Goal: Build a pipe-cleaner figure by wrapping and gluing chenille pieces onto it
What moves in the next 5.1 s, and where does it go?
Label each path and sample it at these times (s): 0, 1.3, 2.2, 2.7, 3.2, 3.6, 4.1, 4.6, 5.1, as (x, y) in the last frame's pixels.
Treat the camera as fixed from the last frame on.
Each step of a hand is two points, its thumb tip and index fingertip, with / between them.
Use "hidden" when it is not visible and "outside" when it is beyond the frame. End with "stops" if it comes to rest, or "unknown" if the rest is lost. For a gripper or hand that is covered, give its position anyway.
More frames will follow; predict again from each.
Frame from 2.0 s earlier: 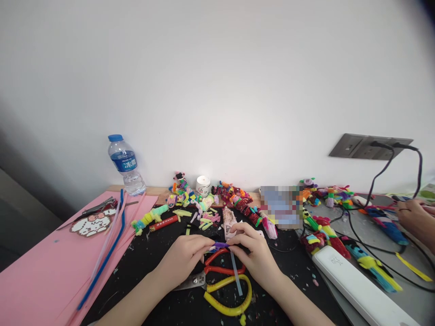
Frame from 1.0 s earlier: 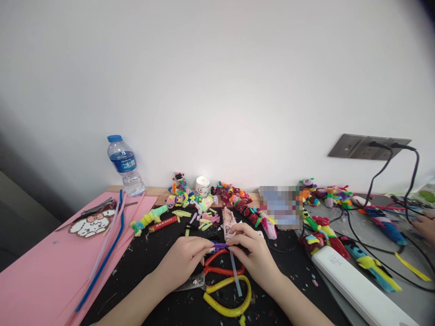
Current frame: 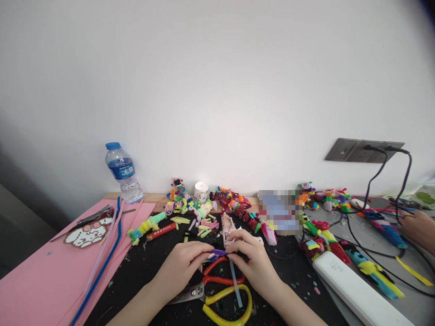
folded purple pipe cleaner: (219, 253) (219, 252) (218, 248) (211, 251) (211, 257) (212, 255) (212, 255) (209, 252) (209, 252)
left hand: (208, 252)/(217, 253) (206, 250)/(214, 254) (202, 242)/(208, 241) (198, 236)/(203, 233) (207, 250)/(213, 245) (208, 256)/(218, 248) (207, 255)/(217, 244) (182, 224)/(186, 219) (182, 229)/(190, 224)
right hand: (231, 253)/(227, 256) (231, 252)/(226, 255) (231, 251)/(227, 254) (222, 254)/(216, 255) (222, 258)/(216, 255) (224, 254)/(222, 259) (227, 255)/(217, 254) (232, 250)/(221, 248) (236, 245)/(229, 246)

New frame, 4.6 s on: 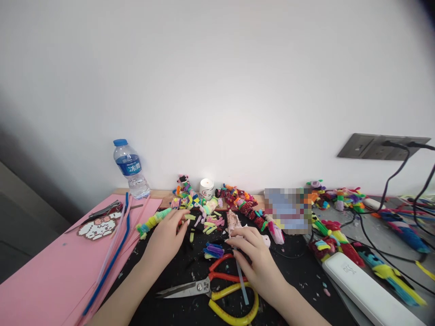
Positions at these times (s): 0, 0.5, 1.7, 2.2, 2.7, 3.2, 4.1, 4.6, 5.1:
folded purple pipe cleaner: (215, 249) (215, 249) (215, 249) (215, 249) (215, 249) (215, 249) (199, 230) (213, 256) (214, 268)
blue and green pipe-cleaner piece: (210, 253) (210, 253) (210, 253) (210, 253) (210, 253) (210, 253) (206, 232) (210, 251) (212, 257)
left hand: (188, 221)/(192, 215) (188, 226)/(196, 220) (187, 220)/(192, 214) (188, 239)/(184, 243) (195, 239)/(193, 238) (195, 239)/(192, 243) (204, 234)/(208, 222) (213, 255)/(218, 248) (210, 243)/(215, 244)
right hand: (238, 248)/(227, 245) (243, 243)/(235, 243) stops

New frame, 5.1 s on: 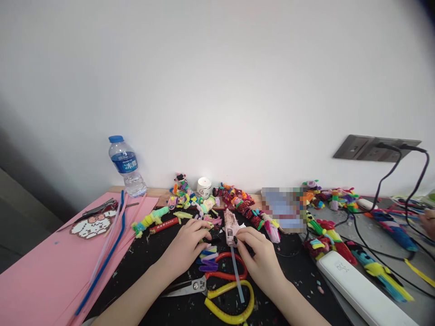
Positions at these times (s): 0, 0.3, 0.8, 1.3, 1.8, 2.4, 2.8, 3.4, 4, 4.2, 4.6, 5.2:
light green pipe-cleaner strip: (184, 215) (184, 215) (184, 215) (184, 215) (184, 215) (184, 215) (184, 215) (181, 211) (218, 250) (220, 247) (226, 251) (226, 256)
left hand: (207, 242)/(211, 243) (209, 239)/(215, 241) (217, 246)/(222, 250) (217, 247)/(222, 241) (217, 248)/(225, 245) (204, 230)/(213, 219) (178, 219)/(185, 213) (181, 214)/(185, 208) (217, 254)/(221, 241) (216, 250)/(219, 239) (220, 252)/(222, 252) (224, 260)/(215, 279)
right hand: (240, 241)/(235, 244) (237, 244)/(231, 241) (234, 250)/(227, 254) (235, 249)/(227, 252) (233, 250)/(228, 251) (241, 240)/(234, 240) (242, 239)/(235, 240) (242, 240)/(236, 242) (230, 254)/(224, 257) (233, 251)/(226, 254) (230, 255)/(228, 260) (224, 265)/(231, 279)

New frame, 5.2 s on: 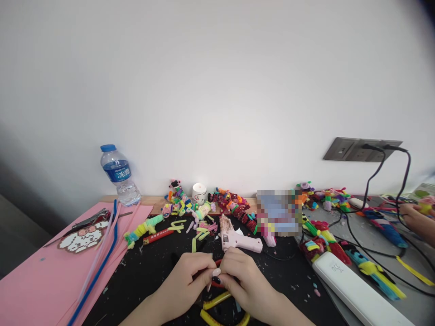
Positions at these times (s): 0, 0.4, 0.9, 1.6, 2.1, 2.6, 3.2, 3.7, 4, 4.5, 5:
light green pipe-cleaner strip: (220, 264) (219, 268) (219, 273) (228, 240) (224, 245) (218, 263) (220, 275) (219, 263) (220, 261) (215, 245) (199, 230)
bent light green pipe-cleaner strip: (202, 234) (202, 234) (202, 234) (202, 234) (201, 236) (216, 261) (218, 271) (217, 251) (217, 250) (208, 239) (193, 223)
left hand: (218, 268)/(209, 289) (220, 273)/(209, 293) (217, 267)/(207, 288) (164, 219)/(164, 209) (197, 239)/(202, 232) (212, 262)/(221, 266) (212, 266)/(216, 277) (213, 259)/(216, 267) (211, 259)/(216, 267) (202, 247)/(207, 254) (192, 233)/(195, 236)
right hand: (219, 273)/(226, 288) (219, 276)/(226, 295) (221, 270)/(226, 289) (235, 245)/(235, 259) (232, 252)/(226, 261) (221, 267)/(225, 279) (227, 265)/(233, 280) (229, 260)/(235, 275) (230, 257)/(235, 272) (238, 248)/(231, 246) (244, 246)/(238, 229)

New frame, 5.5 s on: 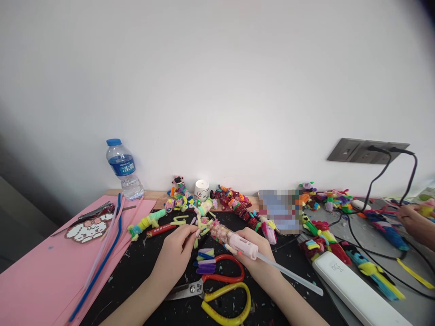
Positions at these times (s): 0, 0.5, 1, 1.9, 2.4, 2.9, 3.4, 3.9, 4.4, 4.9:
pink hot glue gun: (235, 242) (233, 241) (235, 241) (233, 241) (235, 238) (235, 237) (236, 235) (234, 233) stops
light green pipe-cleaner strip: (205, 231) (205, 230) (206, 229) (206, 230) (206, 229) (205, 229) (205, 229) (204, 226) (214, 238) (219, 256)
bent light green pipe-cleaner strip: (199, 222) (202, 222) (202, 222) (202, 224) (201, 222) (200, 221) (200, 221) (198, 221) (207, 232) (214, 243)
left hand: (197, 232)/(201, 235) (199, 236)/(204, 238) (198, 235)/(204, 237) (199, 236)/(204, 238) (198, 236)/(203, 237) (197, 235)/(203, 236) (196, 235)/(202, 236) (196, 233)/(199, 233) (203, 242)/(205, 249) (206, 255)/(205, 264)
right hand: (231, 246)/(232, 242) (230, 248)/(232, 246) (232, 246)/(234, 245) (232, 248)/(232, 246) (234, 245)/(235, 244) (235, 242)/(235, 242) (237, 240)/(237, 241) (239, 241)/(234, 227) (249, 245)/(238, 227) (246, 247)/(237, 226)

